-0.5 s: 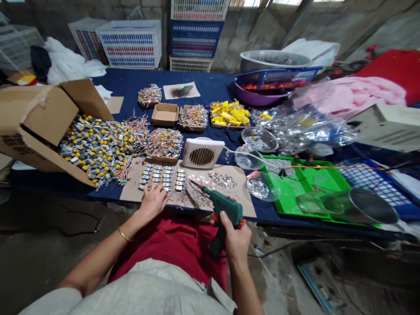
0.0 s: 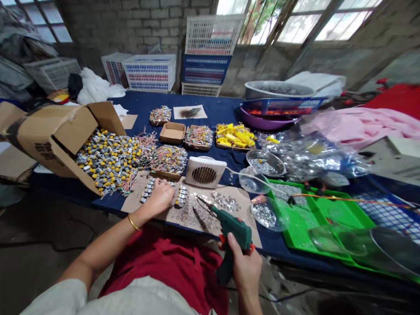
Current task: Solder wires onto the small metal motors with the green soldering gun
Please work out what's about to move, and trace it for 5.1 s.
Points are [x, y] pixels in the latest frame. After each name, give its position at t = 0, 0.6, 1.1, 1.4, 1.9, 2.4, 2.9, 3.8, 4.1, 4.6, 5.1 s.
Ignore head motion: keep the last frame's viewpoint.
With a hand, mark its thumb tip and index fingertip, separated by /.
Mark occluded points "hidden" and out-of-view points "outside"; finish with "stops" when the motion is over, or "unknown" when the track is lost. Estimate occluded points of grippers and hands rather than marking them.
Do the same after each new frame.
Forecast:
green soldering gun: [233, 230] [232, 220] [228, 209] [222, 211] [225, 214] [230, 217] [251, 242] [244, 233] [250, 237] [279, 260] [268, 258]
small metal motor with wires: hidden hidden hidden hidden [110, 189] [123, 183] [179, 211] hidden hidden hidden hidden
left hand: [173, 193]/[171, 198] [161, 163]/[162, 166] [127, 170]/[127, 172] [127, 195]/[124, 193] [115, 186]/[115, 183] [121, 181]/[120, 179] [181, 215]/[181, 209] [195, 224]/[195, 228] [198, 219]/[197, 222] [210, 217]/[208, 221] [219, 220]/[217, 223]
right hand: [228, 232]/[226, 235] [225, 222]/[224, 227] [225, 214]/[227, 218] [217, 217]/[225, 211] [219, 217]/[225, 215] [224, 220]/[228, 216] [249, 242]/[244, 244] [243, 235]/[238, 235] [247, 239]/[241, 242] [278, 262]/[270, 281] [263, 261]/[261, 267]

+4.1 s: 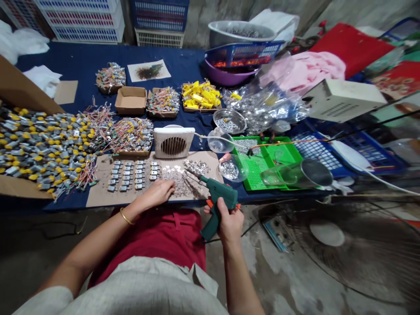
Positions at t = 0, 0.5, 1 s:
green soldering gun: [221, 193] [244, 205] [236, 207]
left hand: [174, 189]/[174, 192] [185, 185]/[184, 188] [194, 184]/[193, 186]
right hand: [218, 196]/[214, 199] [244, 209]/[238, 222] [232, 211]/[230, 215]

